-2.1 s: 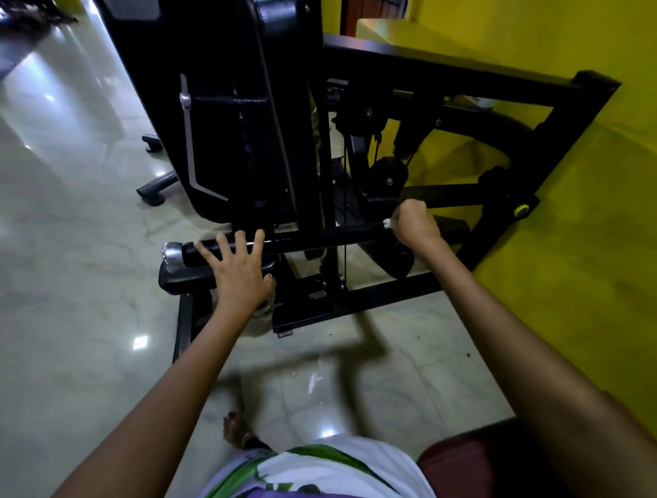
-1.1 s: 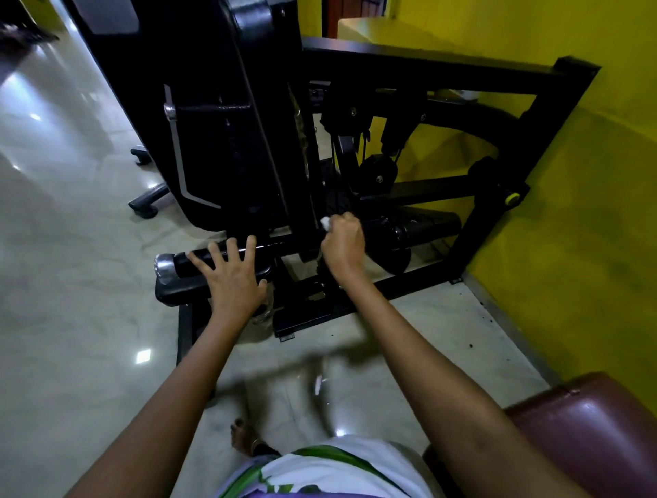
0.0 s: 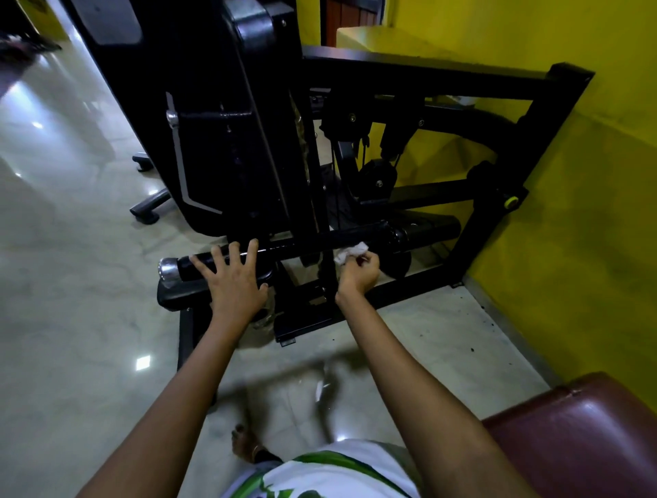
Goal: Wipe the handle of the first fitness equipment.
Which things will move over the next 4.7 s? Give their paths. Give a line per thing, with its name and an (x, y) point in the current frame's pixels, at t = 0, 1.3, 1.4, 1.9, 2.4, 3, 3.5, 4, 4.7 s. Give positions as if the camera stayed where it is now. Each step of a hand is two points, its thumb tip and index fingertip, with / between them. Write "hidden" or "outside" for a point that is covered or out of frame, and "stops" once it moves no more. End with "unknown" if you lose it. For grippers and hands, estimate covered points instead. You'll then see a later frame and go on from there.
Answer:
crumpled white wipe: (350, 253) (317, 223) (324, 221) (345, 218) (362, 194) (358, 205) (318, 233) (273, 247) (223, 261)
left hand: (266, 283)/(248, 238) (267, 281)/(249, 235) (266, 281)/(249, 235) (266, 281)/(248, 235) (265, 280)/(248, 234) (265, 280)/(249, 235) (265, 279)/(247, 233) (225, 285)/(197, 243) (200, 300)/(166, 258)
right hand: (355, 253)/(357, 252) (329, 222)/(324, 221) (332, 219)/(324, 223) (343, 208)/(344, 221) (367, 201)/(373, 205) (370, 213)/(364, 210) (331, 238)/(318, 231) (292, 258)/(277, 244) (237, 267)/(221, 255)

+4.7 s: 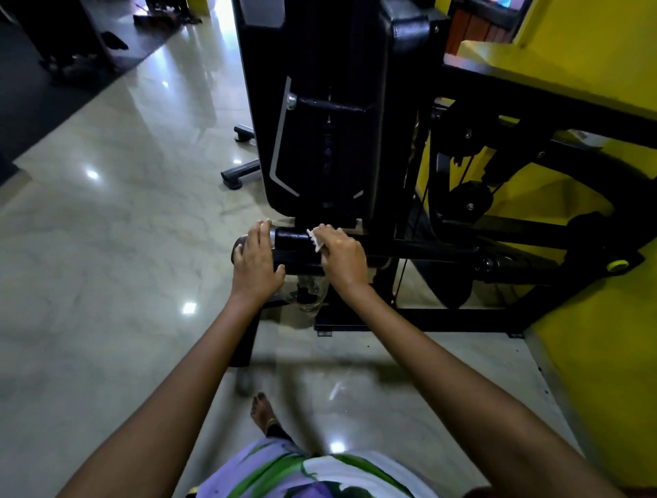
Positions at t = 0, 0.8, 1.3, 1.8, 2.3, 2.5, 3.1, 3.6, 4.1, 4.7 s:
crumpled white wipe: (314, 239) (320, 228) (310, 233) (304, 244) (301, 241) (279, 236) (305, 240) (330, 231) (388, 248) (403, 248)
left hand: (282, 268)/(266, 223) (278, 256)/(267, 229) (275, 258)/(266, 229) (275, 261)/(266, 227) (276, 263)/(267, 228) (276, 259)/(267, 226) (272, 264)/(273, 223) (285, 270)/(282, 227) (298, 265)/(282, 225) (294, 264)/(282, 232)
right hand: (325, 249)/(313, 234) (333, 231)/(322, 226) (323, 236)/(308, 228) (326, 247)/(306, 238) (315, 259)/(299, 251) (298, 256)/(283, 247) (321, 257)/(306, 252) (346, 232)/(331, 232) (395, 252)/(383, 254) (426, 263)/(405, 258)

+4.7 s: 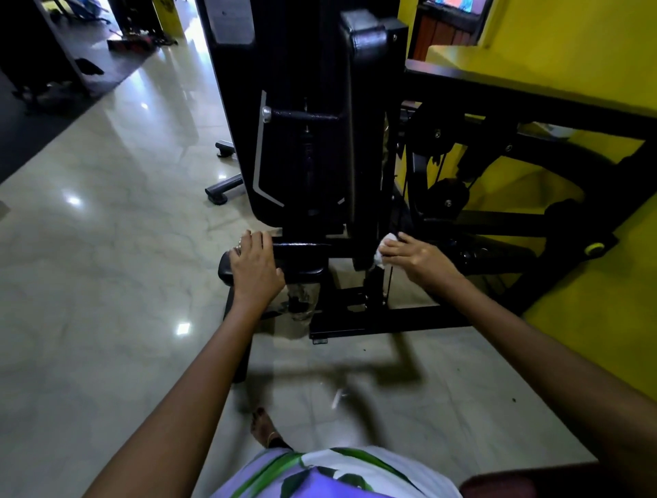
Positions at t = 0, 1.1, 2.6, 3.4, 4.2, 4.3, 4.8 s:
crumpled white wipe: (384, 249) hidden (378, 248) (429, 260) (417, 263) (388, 264) (336, 266)
right hand: (408, 261)/(387, 258) (416, 238)/(413, 238) (396, 258)/(382, 250) (423, 263)/(418, 257) (403, 267)/(406, 263) (381, 271)/(381, 263) (332, 273)/(330, 268)

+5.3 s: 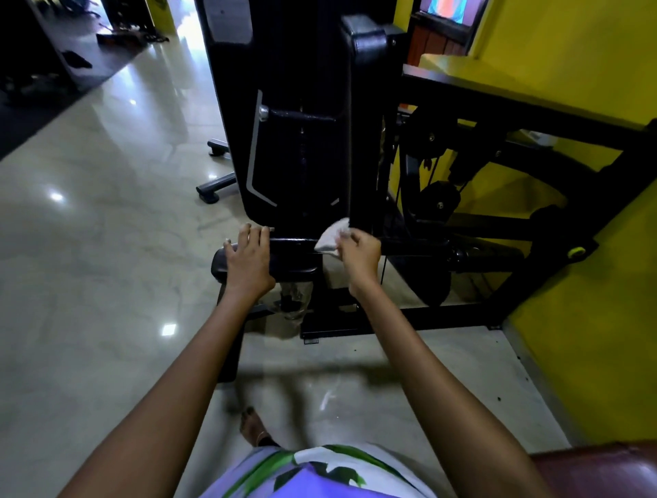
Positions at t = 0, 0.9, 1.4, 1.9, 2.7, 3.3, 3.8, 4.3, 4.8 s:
crumpled white wipe: (333, 238) (362, 240) (422, 244) (393, 232) (284, 235) (254, 244) (237, 218) (246, 224) (237, 237)
left hand: (269, 274)/(264, 226) (282, 251)/(268, 225) (291, 267)/(313, 238) (279, 269)/(311, 240) (257, 266)/(290, 240) (276, 220)/(295, 229) (298, 262)/(305, 276) (299, 254)/(295, 263) (297, 255)/(294, 265)
right hand: (347, 239)/(338, 236) (390, 255)/(378, 243) (428, 262)/(428, 245) (393, 249)/(395, 241) (280, 252)/(289, 240) (246, 253)/(259, 243) (219, 222)/(237, 224) (230, 230)/(250, 231) (230, 238)/(239, 240)

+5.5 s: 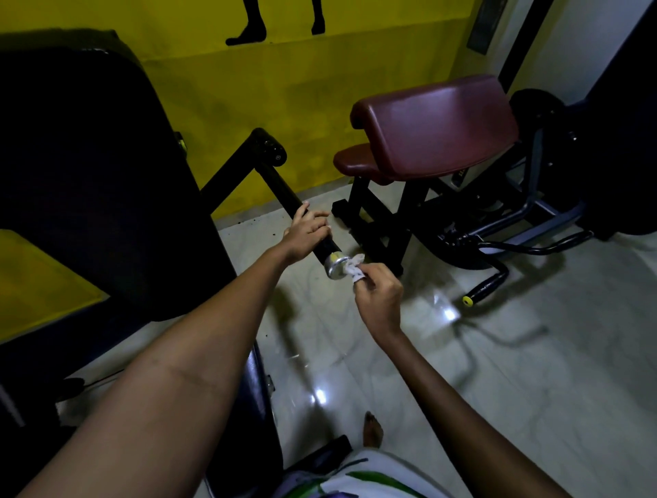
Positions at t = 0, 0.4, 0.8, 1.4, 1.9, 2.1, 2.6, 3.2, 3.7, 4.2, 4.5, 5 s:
crumpled white wipe: (354, 267) (334, 255) (354, 260) (334, 259) (342, 282) (338, 284) (336, 255) (334, 253) (336, 284) (332, 256) (341, 250) (357, 278)
right hand: (362, 273)/(355, 264) (346, 261)/(332, 253) (351, 272)/(346, 261) (348, 262)/(336, 255) (351, 284)/(344, 278) (353, 286)/(344, 278) (346, 267)/(335, 258) (349, 260)/(340, 248) (345, 281)/(334, 266) (352, 263)/(334, 250) (358, 260)/(344, 247) (365, 282)/(356, 272)

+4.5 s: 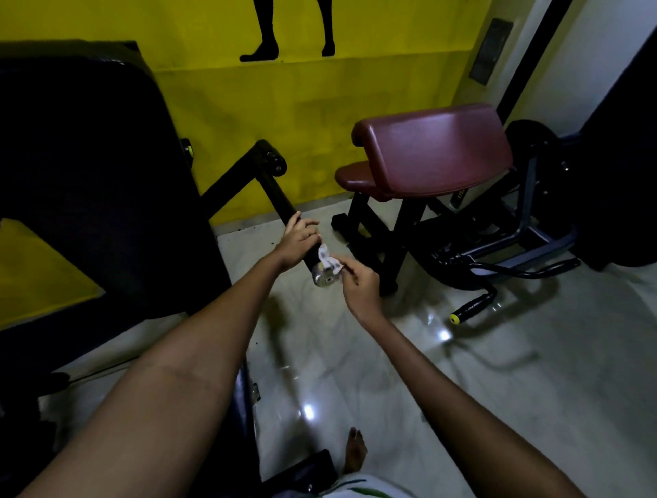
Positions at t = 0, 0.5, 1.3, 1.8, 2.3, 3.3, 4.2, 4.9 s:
crumpled white wipe: (328, 260) (342, 287) (327, 262) (335, 268) (174, 414) outside outside outside
left hand: (319, 238)/(321, 250) (315, 239)/(317, 243) (318, 237)/(318, 239) (311, 250)/(303, 240) outside/(99, 483) outside outside outside
right hand: (345, 270)/(332, 256) (350, 292)/(342, 281) (349, 272)/(333, 256) (351, 269)/(333, 265) (188, 407)/(188, 417) outside outside outside

